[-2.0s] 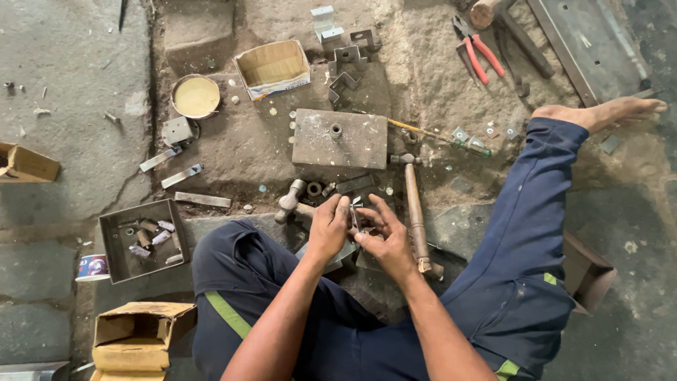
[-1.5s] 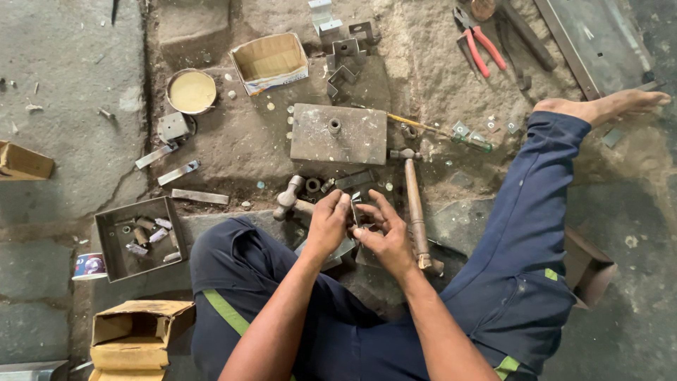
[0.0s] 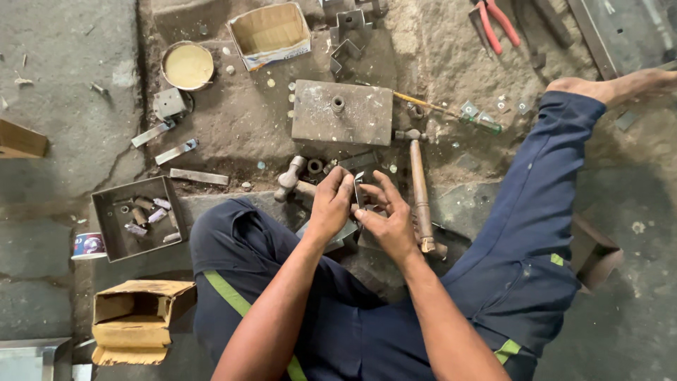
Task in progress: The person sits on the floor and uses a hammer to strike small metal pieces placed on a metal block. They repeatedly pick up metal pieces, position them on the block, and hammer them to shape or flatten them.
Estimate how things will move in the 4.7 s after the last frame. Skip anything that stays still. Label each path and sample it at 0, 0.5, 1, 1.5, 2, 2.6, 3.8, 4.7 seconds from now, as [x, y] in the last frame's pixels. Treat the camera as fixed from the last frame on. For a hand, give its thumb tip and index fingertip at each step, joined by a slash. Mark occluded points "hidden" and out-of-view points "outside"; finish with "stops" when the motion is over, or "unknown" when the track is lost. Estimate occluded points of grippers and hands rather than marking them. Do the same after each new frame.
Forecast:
small ball-peen hammer with wooden handle: [420, 186] [420, 186] [420, 186] [420, 186] [420, 186] [420, 186] [395, 121] [350, 130]
flat metal latch plate assembly: [358, 192] [355, 191] [353, 193] [353, 194] [352, 195] [365, 193] [327, 134] [326, 137]
left hand: [349, 175]/[349, 188] [347, 175]/[348, 188] [345, 173]/[347, 192] [346, 175]/[347, 193] [342, 173]/[348, 191] [359, 189]/[365, 195] [324, 129]/[316, 131] [322, 131]/[317, 134]
right hand: [359, 213]/[374, 173] [357, 213]/[373, 172] [357, 216]/[373, 175] [357, 216]/[373, 176] [355, 216]/[372, 176] [361, 206]/[387, 173] [387, 159]/[407, 120] [366, 168]/[370, 128]

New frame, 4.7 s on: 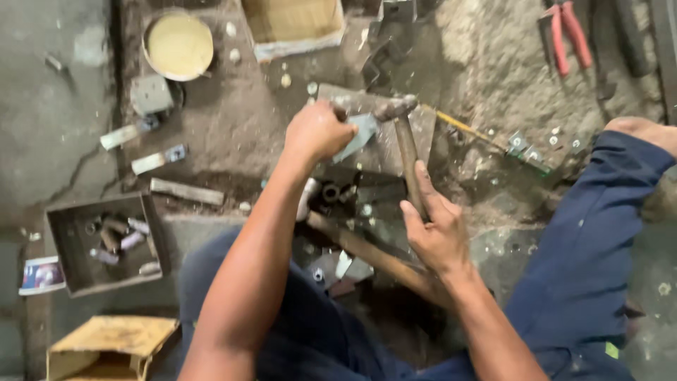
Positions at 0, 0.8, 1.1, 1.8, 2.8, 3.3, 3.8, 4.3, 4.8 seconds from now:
small ball-peen hammer with wooden handle: [411, 169] [425, 215] [468, 285] [468, 285] [468, 285] [468, 285] [468, 285] [430, 233] [392, 208]
flat metal latch plate assembly: [355, 135] [351, 120] [401, 216] [422, 283] [423, 275] [424, 275] [425, 273] [360, 184] [320, 144]
left hand: [353, 130]/[344, 128] [347, 107]/[337, 107] [405, 225]/[389, 232] [407, 248]/[419, 276] [415, 254]/[425, 279] [418, 254]/[422, 276] [418, 254]/[424, 275] [366, 178]/[372, 183] [321, 135]/[321, 146]
right hand: [412, 201]/[431, 157] [409, 232]/[429, 192] [435, 258]/[446, 240] [461, 288]/[464, 282] [459, 278]/[465, 271] [459, 276]/[460, 272] [459, 275]/[459, 271] [424, 236]/[442, 214] [383, 227]/[400, 182]

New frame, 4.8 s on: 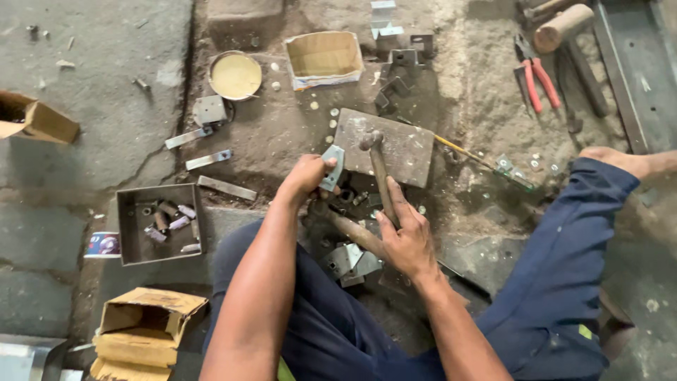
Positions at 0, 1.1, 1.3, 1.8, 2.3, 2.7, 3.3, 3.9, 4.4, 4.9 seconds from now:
small ball-peen hammer with wooden handle: [385, 193] [398, 232] stops
flat metal latch plate assembly: [332, 168] [381, 225] [384, 227] [384, 247] [366, 271] [368, 271] hidden hidden hidden hidden
bent metal bracket with center hole: [389, 93] [389, 93] [389, 93] [389, 93] [389, 93] [389, 93] [386, 104] [350, 150] [384, 173] [217, 144]
left hand: [334, 161]/[333, 171] [385, 224]/[380, 228] [388, 229]/[386, 229] [391, 243]/[384, 237] [361, 269]/[354, 256] [363, 274]/[358, 255] [380, 121]/[365, 110] [349, 142]/[350, 142] [374, 179]/[367, 174] [228, 149]/[225, 137]
right hand: [380, 214]/[391, 172] [401, 213]/[402, 210] [404, 216]/[406, 218] [406, 233]/[407, 222] [377, 278]/[378, 258] [378, 283]/[379, 264] [406, 241]/[414, 230] [413, 215]/[421, 201] [386, 193]/[391, 172] [390, 237]/[417, 207]

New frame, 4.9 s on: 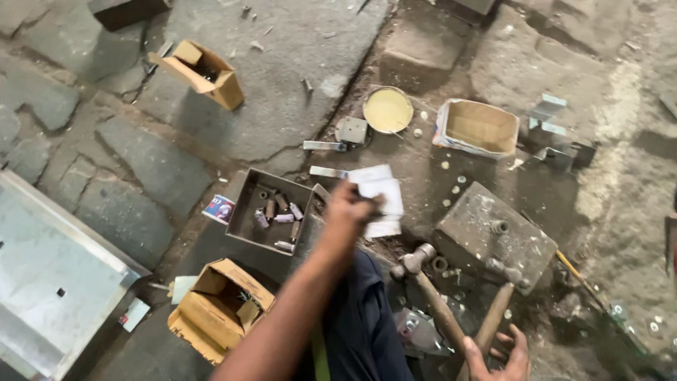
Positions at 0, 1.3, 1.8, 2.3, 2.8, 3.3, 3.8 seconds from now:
bent metal bracket with center hole: [378, 200] hidden hidden hidden [534, 260] [539, 260] [512, 261]
wedge-shaped steel block: [129, 8] hidden hidden [535, 320] [524, 252] [532, 274] [532, 274]
right hand: [468, 342]/[511, 329] [357, 231]/[358, 228] [390, 268]/[386, 263] [521, 327]/[522, 315] [550, 259]/[552, 247] [557, 293]/[565, 265] [496, 361]/[519, 359]

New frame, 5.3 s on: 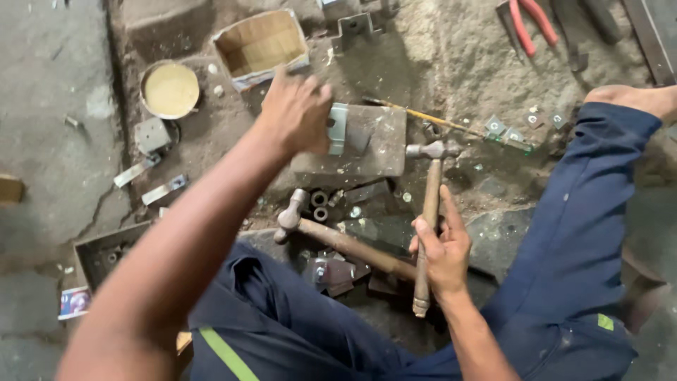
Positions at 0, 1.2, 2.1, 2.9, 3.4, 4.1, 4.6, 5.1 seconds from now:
small ball-peen hammer with wooden handle: [429, 217] [381, 170] [399, 217] stops
bent metal bracket with center hole: [334, 128] [325, 132] [294, 105] [334, 129] [334, 129] [318, 121] [332, 143] [353, 140]
wedge-shaped steel block: [358, 133] [358, 133] [350, 156] [373, 224] [378, 220] [391, 197] [362, 132] [369, 140]
left hand: [328, 137]/[323, 92] [327, 125]/[304, 136] [287, 131]/[277, 90] [309, 117]/[298, 90] [320, 106]/[309, 73] [295, 107]/[315, 122] [318, 124]/[329, 153] [359, 161]/[330, 139]
right hand: [419, 222]/[443, 189] [383, 190]/[390, 148] [360, 181]/[376, 160] [382, 243]/[394, 225] [419, 227]/[425, 213] [389, 214]/[397, 187] [357, 152]/[367, 122] [395, 157]/[411, 136]

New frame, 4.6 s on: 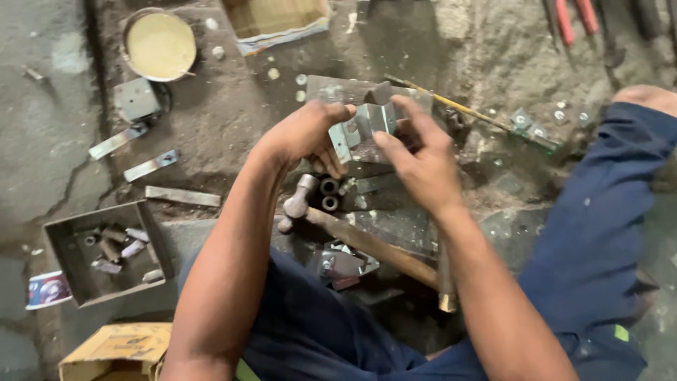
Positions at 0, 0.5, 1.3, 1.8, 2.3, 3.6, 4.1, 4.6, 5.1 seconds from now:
small ball-peen hammer with wooden handle: [446, 249] [446, 249] [441, 162] [477, 193] [484, 202] [492, 195] [500, 196] [483, 211] [486, 195]
bent metal bracket with center hole: [360, 128] [383, 126] [384, 123] [322, 106] [323, 107] [322, 112] [322, 112] [320, 109] [347, 132]
left hand: [346, 106]/[351, 138] [389, 151]/[357, 124] [379, 150]/[354, 123] [340, 118]/[301, 91] [337, 81]/[294, 92] [293, 68]/[276, 94] [296, 84]/[272, 87] [352, 123]/[298, 90] [324, 107]/[341, 126]
right hand: [389, 141]/[401, 109] [425, 149]/[442, 127] [439, 192]/[436, 145] [462, 222]/[484, 182] [464, 227]/[491, 192] [473, 220]/[503, 187] [478, 232]/[505, 201] [466, 246]/[492, 219] [462, 217]/[493, 179]

